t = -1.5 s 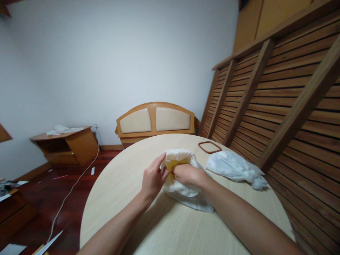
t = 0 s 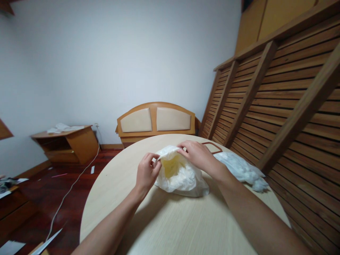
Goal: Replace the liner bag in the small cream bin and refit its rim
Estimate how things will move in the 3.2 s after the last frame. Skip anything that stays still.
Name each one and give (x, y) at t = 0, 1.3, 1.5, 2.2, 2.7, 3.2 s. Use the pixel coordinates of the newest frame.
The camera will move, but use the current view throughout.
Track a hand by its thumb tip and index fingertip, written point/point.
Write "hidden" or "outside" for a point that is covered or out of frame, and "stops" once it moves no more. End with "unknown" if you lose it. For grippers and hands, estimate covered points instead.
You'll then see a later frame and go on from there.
small cream bin: (175, 171) (172, 174) (172, 172) (169, 165) (166, 172) (170, 171)
white plastic liner bag: (180, 176) (176, 164) (175, 165) (169, 169) (167, 177) (170, 176)
left hand: (159, 161)/(160, 160) (164, 167)/(169, 164) (161, 165)/(166, 162) (154, 159)/(155, 156) (153, 153)/(151, 152) (159, 157)/(151, 144)

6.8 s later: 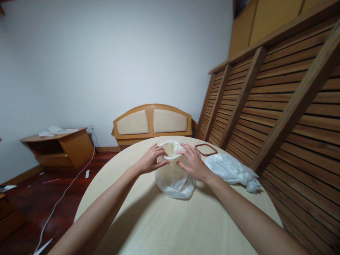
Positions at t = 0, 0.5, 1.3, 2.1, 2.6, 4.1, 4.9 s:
small cream bin: (172, 169) (172, 164) (166, 165) (174, 170) (171, 171) (163, 171) (163, 171)
white plastic liner bag: (174, 174) (174, 169) (168, 169) (175, 175) (172, 175) (167, 178) (167, 178)
brown square bin rim: (206, 150) (206, 147) (193, 150) (178, 138) (181, 137) (165, 145) (162, 150)
left hand: (170, 163)/(168, 160) (172, 162)/(169, 161) (168, 162)/(168, 159) (170, 163)/(172, 162) (173, 164)/(174, 165) (166, 155)/(162, 134) (161, 160)/(159, 138)
right hand: (178, 163)/(176, 155) (195, 150)/(196, 150) (191, 153)/(191, 154) (183, 147)/(178, 147) (186, 145)/(183, 146) (178, 154)/(173, 140) (178, 158)/(172, 144)

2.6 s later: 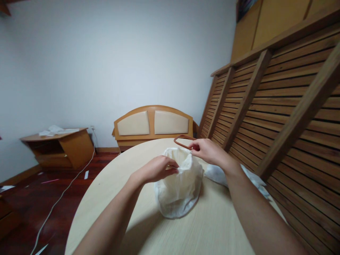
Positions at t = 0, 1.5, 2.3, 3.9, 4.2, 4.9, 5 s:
small cream bin: (178, 183) (171, 186) stops
white plastic liner bag: (178, 186) (174, 192) stops
brown square bin rim: (186, 142) (170, 151) (166, 156) (170, 160) (171, 160) stops
left hand: (178, 172)/(179, 172) (171, 163)/(166, 139) (166, 168)/(163, 143) (170, 172)/(167, 144) (171, 173)/(167, 145) (170, 179)/(167, 149) (170, 180)/(167, 149)
right hand: (191, 151)/(188, 152) (184, 161)/(178, 145) (183, 166)/(177, 149) unknown

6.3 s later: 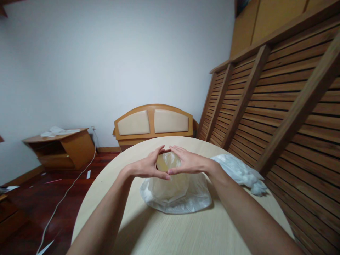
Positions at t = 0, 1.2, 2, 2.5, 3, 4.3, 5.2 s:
small cream bin: (170, 180) (183, 193) (187, 193) (177, 182) (174, 179) (174, 178) (181, 183)
white plastic liner bag: (174, 189) (185, 206) (185, 196) (178, 186) (171, 178) stops
brown square bin rim: (169, 162) (185, 179) (193, 190) (179, 174) (179, 176) (180, 176) (185, 183)
left hand: (169, 179)/(166, 145) (175, 213)/(168, 155) (185, 232)/(182, 164) (173, 204)/(162, 153) (174, 206)/(168, 157) (175, 205)/(169, 158) (179, 216)/(181, 167)
right hand: (168, 175)/(165, 148) (180, 172)/(177, 155) (190, 167)/(183, 158) (175, 201)/(181, 196) (176, 199)/(175, 197) (176, 200)/(176, 191) (186, 166)/(182, 165)

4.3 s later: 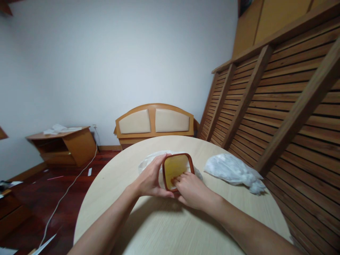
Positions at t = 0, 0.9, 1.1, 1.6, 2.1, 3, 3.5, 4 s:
small cream bin: (173, 174) (179, 178) (179, 176) (175, 175) (172, 176) (171, 170) (170, 170) (168, 170)
white plastic liner bag: (167, 171) (170, 171) (171, 171) (178, 184) (177, 186) (171, 174) (171, 175) (168, 175)
brown square bin rim: (178, 173) (185, 179) (183, 177) (175, 165) (172, 158) (171, 154) stops
left hand: (173, 200)/(168, 154) (178, 210)/(180, 163) (175, 206)/(175, 160) (168, 188)/(158, 148) (162, 168)/(165, 156) (165, 187)/(157, 156) (157, 189)/(153, 157) unknown
right hand: (174, 196)/(175, 187) (185, 164)/(181, 163) (185, 163)/(180, 157) (187, 156)/(181, 147) (188, 165)/(180, 149) unknown

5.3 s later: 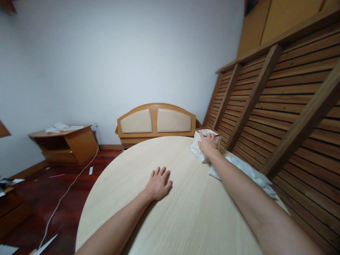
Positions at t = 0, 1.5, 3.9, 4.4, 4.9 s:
small cream bin: (207, 145) (215, 147) hidden (182, 173) (184, 173)
white plastic liner bag: (201, 149) (214, 151) hidden (185, 182) (190, 183)
brown square bin rim: (208, 133) (216, 135) hidden (180, 155) (181, 154)
right hand: (200, 141)/(201, 133) (184, 192)/(180, 179) unknown

